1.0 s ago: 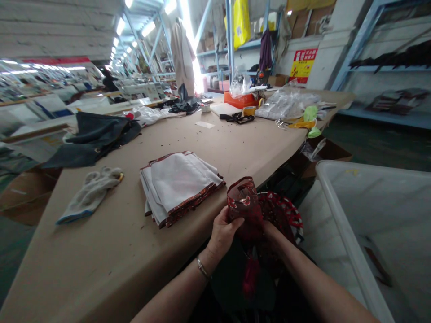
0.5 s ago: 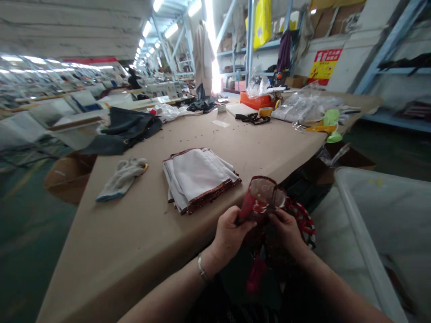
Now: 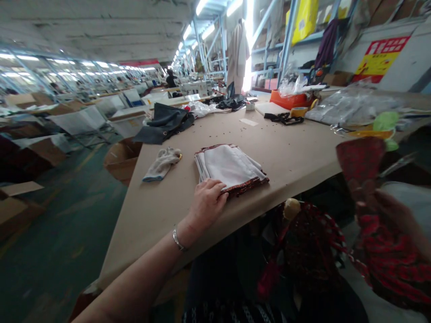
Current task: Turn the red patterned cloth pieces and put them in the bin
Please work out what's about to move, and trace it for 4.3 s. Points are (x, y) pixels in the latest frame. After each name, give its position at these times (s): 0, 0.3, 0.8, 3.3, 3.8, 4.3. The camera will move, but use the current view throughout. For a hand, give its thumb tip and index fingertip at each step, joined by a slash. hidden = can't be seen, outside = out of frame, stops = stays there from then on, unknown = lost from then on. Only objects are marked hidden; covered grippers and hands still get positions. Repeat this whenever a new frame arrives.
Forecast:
red patterned cloth piece: (377, 215) (308, 250) (307, 263) hidden hidden hidden
red patterned cloth piece: (230, 167) (230, 167) (226, 166) (277, 219) (293, 235) (309, 251)
left hand: (226, 194)/(228, 189) (225, 191)/(226, 193) (220, 182)/(224, 184) (274, 222)/(272, 217) (247, 191)/(248, 189) (233, 188)/(233, 191)
right hand: (360, 195)/(348, 195) (321, 222)/(322, 218) (244, 173)/(240, 172) (295, 222)/(291, 219) unknown

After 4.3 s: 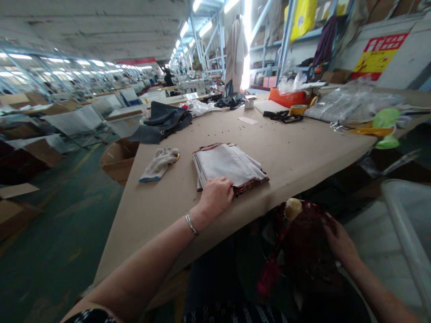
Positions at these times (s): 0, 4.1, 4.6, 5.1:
red patterned cloth piece: (229, 166) hidden (311, 256) (308, 260)
red patterned cloth piece: hidden (228, 170) (236, 169) (244, 167)
stack of inside-out cloth pieces, white with red edges: (228, 170) (228, 170) (235, 172) (242, 169)
left hand: (232, 187)/(232, 191) (218, 182)/(211, 174) (220, 168)/(217, 159) unknown

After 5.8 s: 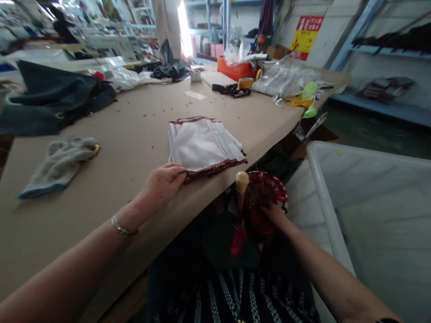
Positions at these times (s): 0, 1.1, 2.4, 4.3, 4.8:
red patterned cloth piece: (261, 211) (268, 205) (264, 213) stops
red patterned cloth piece: (202, 145) (202, 145) (210, 193) (241, 198) (240, 200)
left hand: (184, 173)/(189, 173) (181, 173)/(184, 172) (190, 223)/(185, 221) unknown
right hand: (260, 205)/(263, 200) (267, 175)/(268, 175) (233, 235)/(227, 240) (236, 189)/(234, 188) unknown

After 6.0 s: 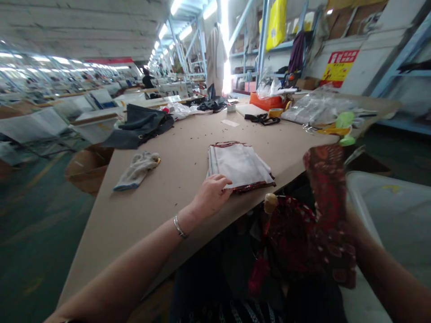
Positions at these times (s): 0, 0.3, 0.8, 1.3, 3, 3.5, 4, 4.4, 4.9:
red patterned cloth piece: (330, 211) (293, 240) (295, 225) (295, 225) (295, 225) (295, 225) (295, 225) hidden hidden
red patterned cloth piece: (240, 165) (240, 165) (237, 165) (246, 189) (270, 204) (278, 190) (320, 229) (288, 241) (293, 223)
left hand: (229, 188)/(233, 185) (229, 189)/(231, 192) (224, 181)/(228, 185) (231, 202)/(229, 200) (265, 214)/(264, 204) (259, 209)/(255, 207) (220, 190)/(225, 187) (220, 188)/(222, 191) (217, 184)/(220, 187)
right hand: (315, 202)/(308, 205) (298, 221)/(301, 219) (242, 179)/(237, 175) (264, 227)/(259, 229) unknown

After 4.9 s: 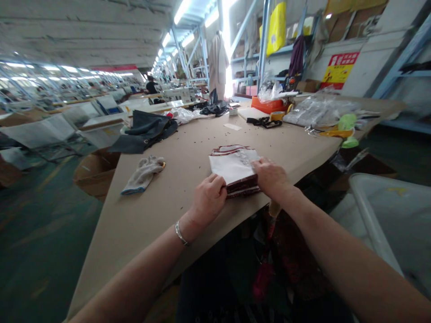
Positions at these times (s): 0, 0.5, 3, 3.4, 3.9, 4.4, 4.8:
red patterned cloth piece: (234, 168) (263, 211) (263, 219) (269, 213) (282, 199) (311, 237) (286, 264)
left hand: (223, 188)/(225, 190) (254, 226)/(249, 229) (247, 217)/(248, 220) (250, 215)/(250, 221) (258, 205)/(259, 205) (228, 199)/(232, 197) (229, 188)/(232, 192)
right hand: (259, 172)/(252, 168) (273, 234)/(268, 240) (273, 230)/(273, 234) (282, 215)/(280, 200) (288, 198)/(282, 195) (311, 209)/(308, 210) (268, 193)/(265, 186)

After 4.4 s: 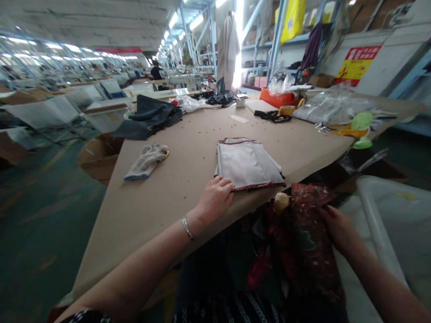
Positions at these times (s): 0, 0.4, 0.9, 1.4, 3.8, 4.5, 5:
red patterned cloth piece: (313, 235) (290, 260) (290, 260) (290, 260) (290, 260) (290, 260) hidden
red patterned cloth piece: (248, 164) (249, 164) (248, 163) (269, 190) (281, 212) (315, 164) (298, 239)
left hand: (232, 192)/(236, 190) (234, 181)/(237, 185) (242, 189)/(243, 188) (247, 193)/(245, 197) (280, 224)/(274, 203) (274, 182)/(268, 172) (256, 189)/(255, 191)
right hand: (316, 208)/(313, 209) (276, 188)/(272, 181) unknown

